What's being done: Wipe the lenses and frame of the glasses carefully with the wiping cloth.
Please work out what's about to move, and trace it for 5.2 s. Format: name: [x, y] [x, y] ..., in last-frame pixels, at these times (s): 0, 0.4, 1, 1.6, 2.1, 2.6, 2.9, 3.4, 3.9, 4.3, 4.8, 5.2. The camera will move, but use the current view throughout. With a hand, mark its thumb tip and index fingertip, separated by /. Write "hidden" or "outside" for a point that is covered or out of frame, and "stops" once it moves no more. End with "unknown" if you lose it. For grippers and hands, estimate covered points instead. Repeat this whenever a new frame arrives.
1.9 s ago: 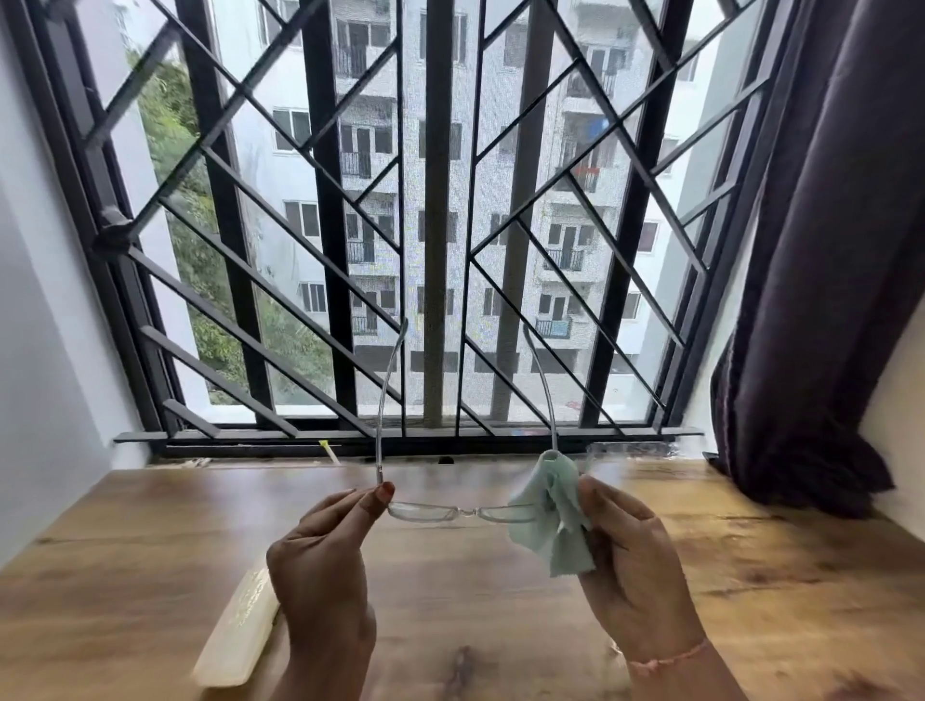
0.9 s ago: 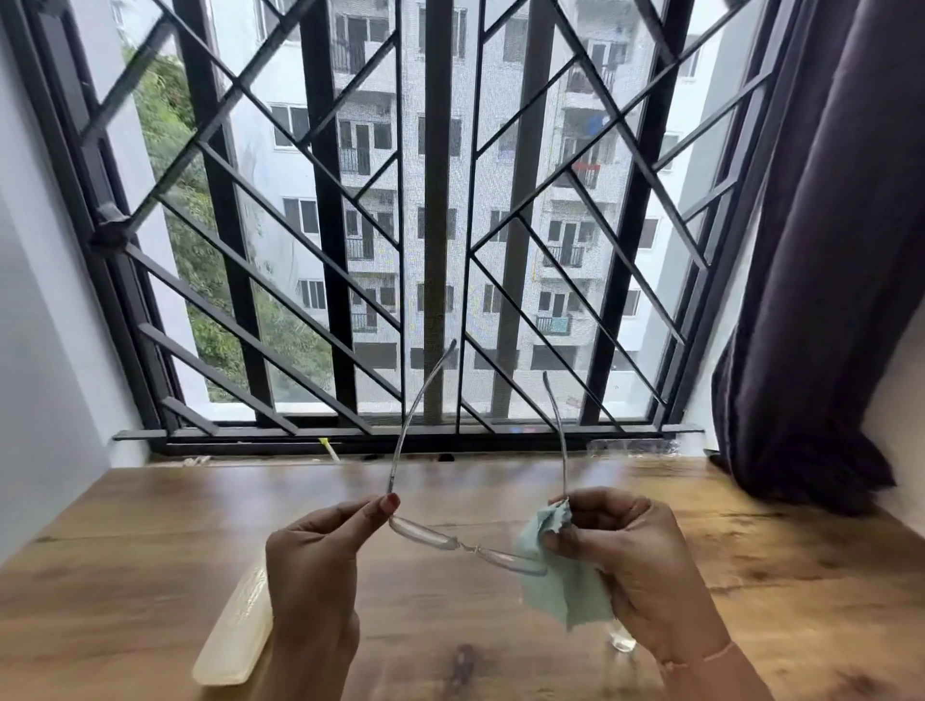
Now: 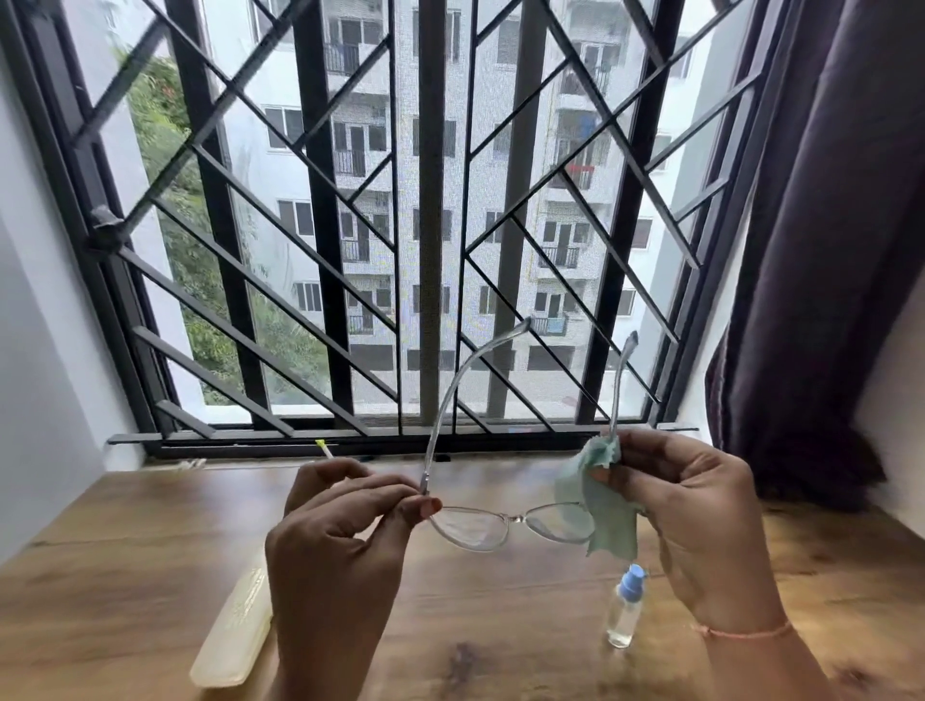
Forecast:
clear-framed glasses: [517, 506] [497, 567] [490, 542] [497, 534] [495, 544] [490, 556] [467, 548] [463, 561] [441, 563] [434, 573] [416, 565] [374, 583]
light green wiping cloth: [600, 500] [598, 570] [535, 562] [524, 546] [585, 529] [544, 517] [558, 504] [503, 510] [578, 490] [552, 503] [455, 545] [489, 544]
left hand: [437, 492]/[436, 494] [449, 556]/[440, 547] [461, 509]/[446, 510] [508, 562]/[500, 551] [465, 549]/[465, 546] [457, 542]/[465, 540] [427, 531]/[439, 532] [441, 526]/[453, 539] [408, 505]/[406, 492] [398, 524]/[401, 502] [398, 536]/[407, 539] [346, 540]/[358, 550]
right hand: [587, 476]/[601, 442] [656, 592]/[579, 494] [564, 578]/[520, 485] [545, 570]/[514, 479] [638, 522]/[596, 458] [529, 525]/[508, 521] [540, 522]/[524, 508] [487, 547]/[470, 536] [564, 519]/[568, 498] [553, 523]/[553, 508] [460, 558]/[446, 548] [485, 564]/[479, 550]

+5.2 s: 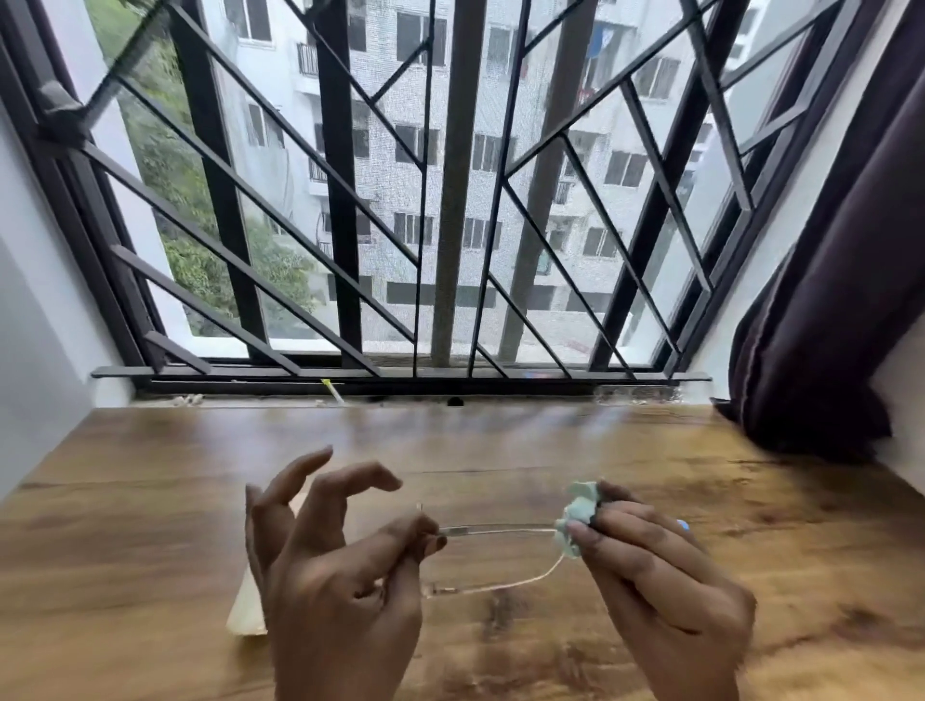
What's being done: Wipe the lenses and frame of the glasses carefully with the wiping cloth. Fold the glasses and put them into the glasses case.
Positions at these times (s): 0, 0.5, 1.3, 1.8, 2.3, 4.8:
clear-framed glasses: [460, 559] [476, 552] [510, 544] [505, 575] [562, 630] hidden
light green wiping cloth: [578, 516] [538, 519] [638, 496] [638, 531] [657, 534] hidden
left hand: [431, 516]/[444, 526] [449, 505]/[461, 513] [481, 505]/[467, 490] [462, 523]/[475, 505] [533, 601]/[523, 592] unknown
right hand: [572, 536]/[570, 523] [537, 534]/[533, 530] [648, 493]/[641, 478] [675, 563]/[632, 515] [695, 537]/[645, 488] unknown

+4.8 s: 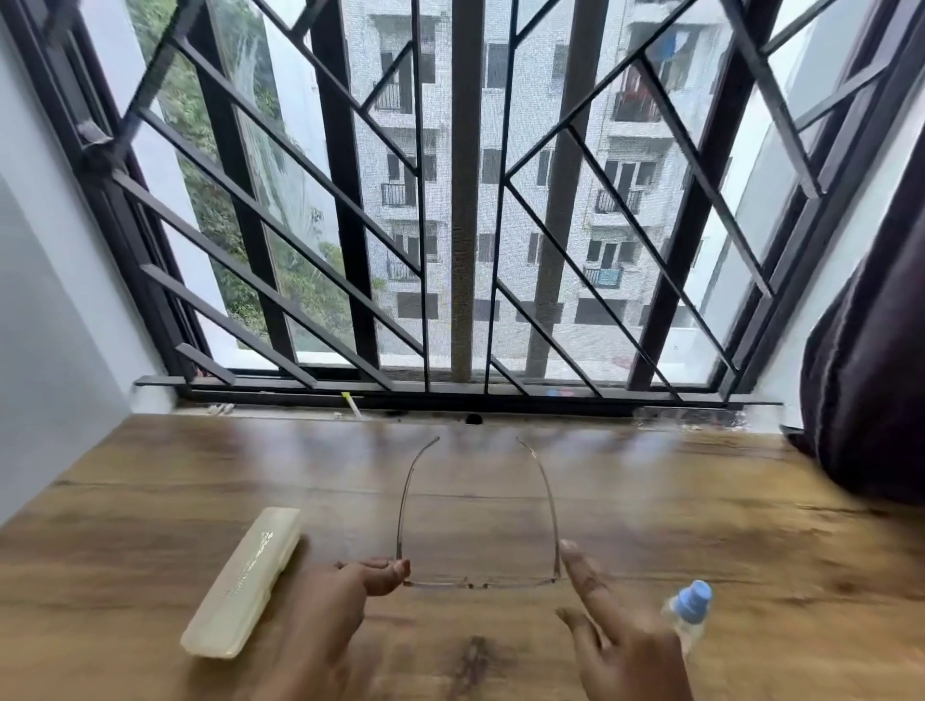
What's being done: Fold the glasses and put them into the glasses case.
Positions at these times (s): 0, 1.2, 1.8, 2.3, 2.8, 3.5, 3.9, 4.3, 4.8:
clear-framed glasses: hidden [484, 568] [482, 569] [482, 570] [478, 558] [451, 626] [426, 628] [522, 612] [494, 603]

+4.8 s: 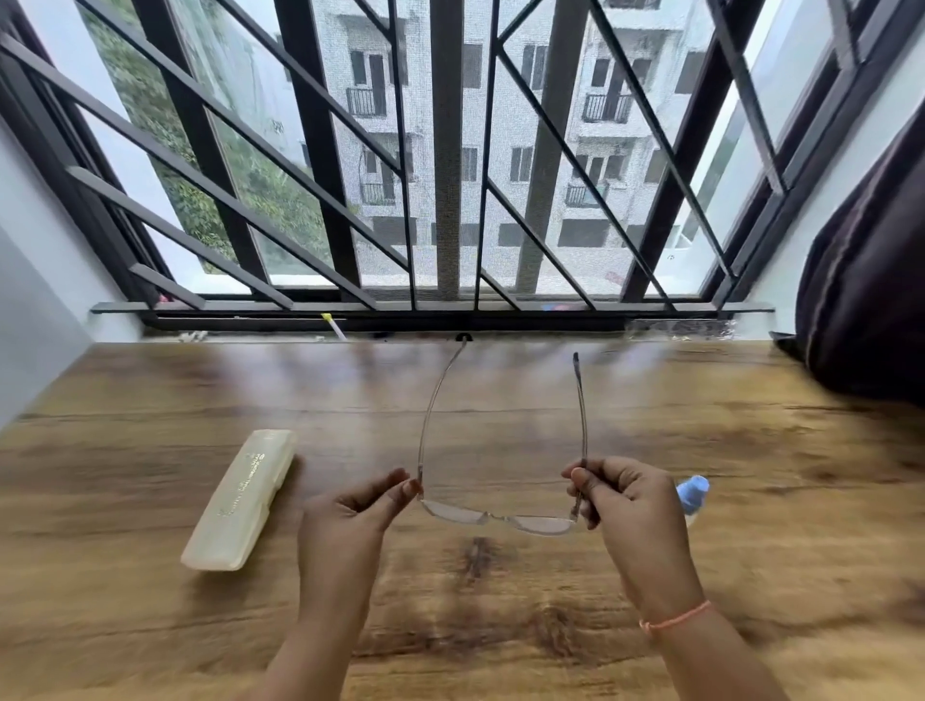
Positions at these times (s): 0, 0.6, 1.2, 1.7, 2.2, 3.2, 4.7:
clear-framed glasses: [499, 506] [487, 499] [477, 447] [482, 470] [499, 481] [506, 465] [526, 481]
left hand: [418, 486]/[409, 468] [417, 488]/[417, 488] [402, 461]/[398, 433] [389, 442]/[398, 439] [402, 452]/[408, 450] [397, 460]/[423, 462] [503, 452]/[487, 471]
right hand: [573, 472]/[563, 472] [544, 462]/[535, 465] [561, 457]/[555, 432] [579, 455]/[575, 447] [585, 462]/[552, 440] [577, 454]/[574, 438] [592, 457]/[577, 445]

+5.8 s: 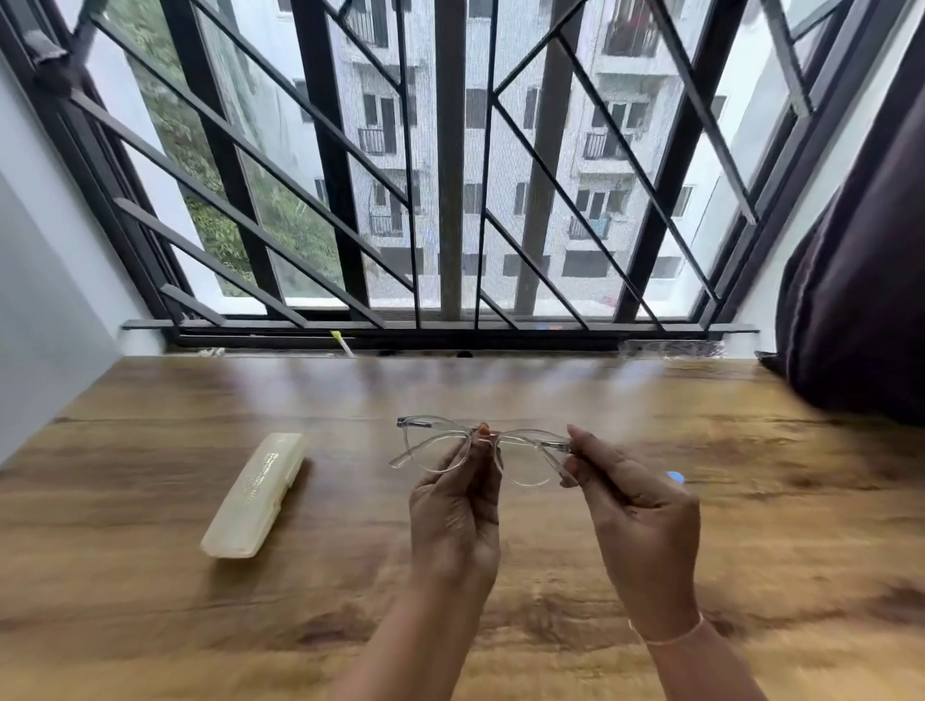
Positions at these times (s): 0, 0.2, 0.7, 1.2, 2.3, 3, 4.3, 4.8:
clear-framed glasses: [487, 448] [480, 459] [478, 465] [494, 455] [500, 474] [511, 541] [482, 570] [484, 578]
pale yellow plastic glasses case: [254, 494] [254, 494] [254, 494] [254, 494] [254, 498] [380, 468] [422, 461] [423, 463]
left hand: [492, 449]/[489, 430] [487, 460]/[482, 441] [487, 462]/[482, 446] [319, 497]/[314, 489] [272, 548]/[189, 525] [356, 522]/[307, 457] [382, 504]/[314, 430] [382, 506]/[316, 429]
right hand: [565, 460]/[576, 418] [554, 468]/[561, 424] [552, 462]/[551, 434] [565, 456]/[558, 433] [572, 472]/[564, 451] [575, 532]/[566, 518] [545, 568]/[531, 547] [555, 572]/[530, 552]

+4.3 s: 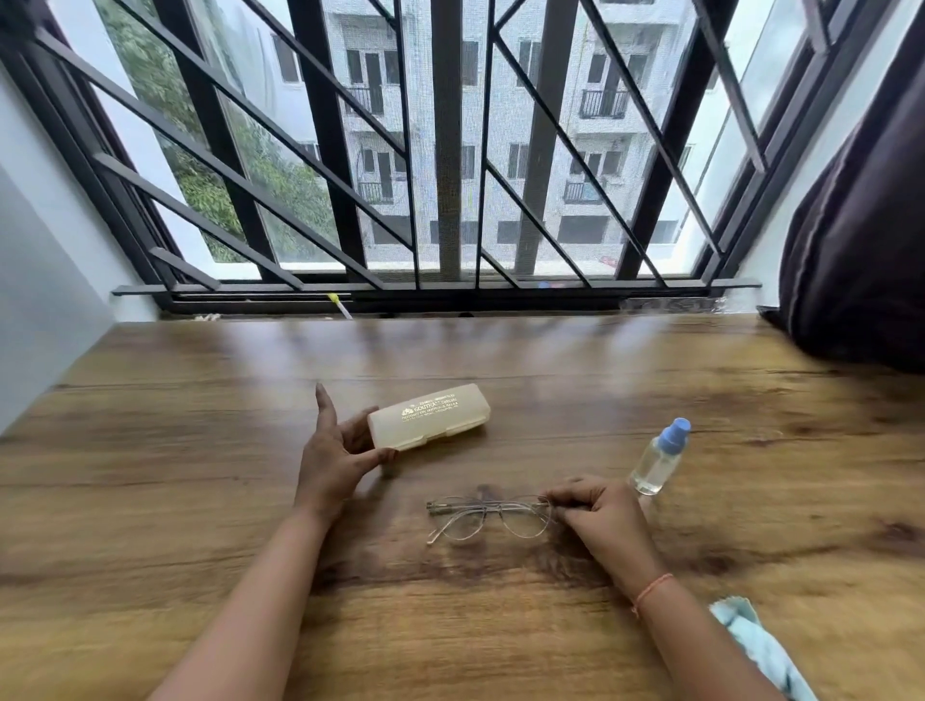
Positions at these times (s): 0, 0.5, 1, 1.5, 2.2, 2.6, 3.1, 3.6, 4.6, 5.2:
clear-framed glasses: [491, 517] [494, 524] [496, 523] [496, 523] [480, 520] [486, 525] [435, 421] [423, 419] stops
right hand: [553, 514]/[539, 494] [562, 516]/[538, 499] [478, 429]/[467, 377] [463, 373]/[471, 387] [478, 528]/[483, 509] [494, 549]/[496, 530] [454, 419]/[459, 421] [433, 405]/[441, 415] [443, 408]/[445, 417] [447, 410]/[446, 415]

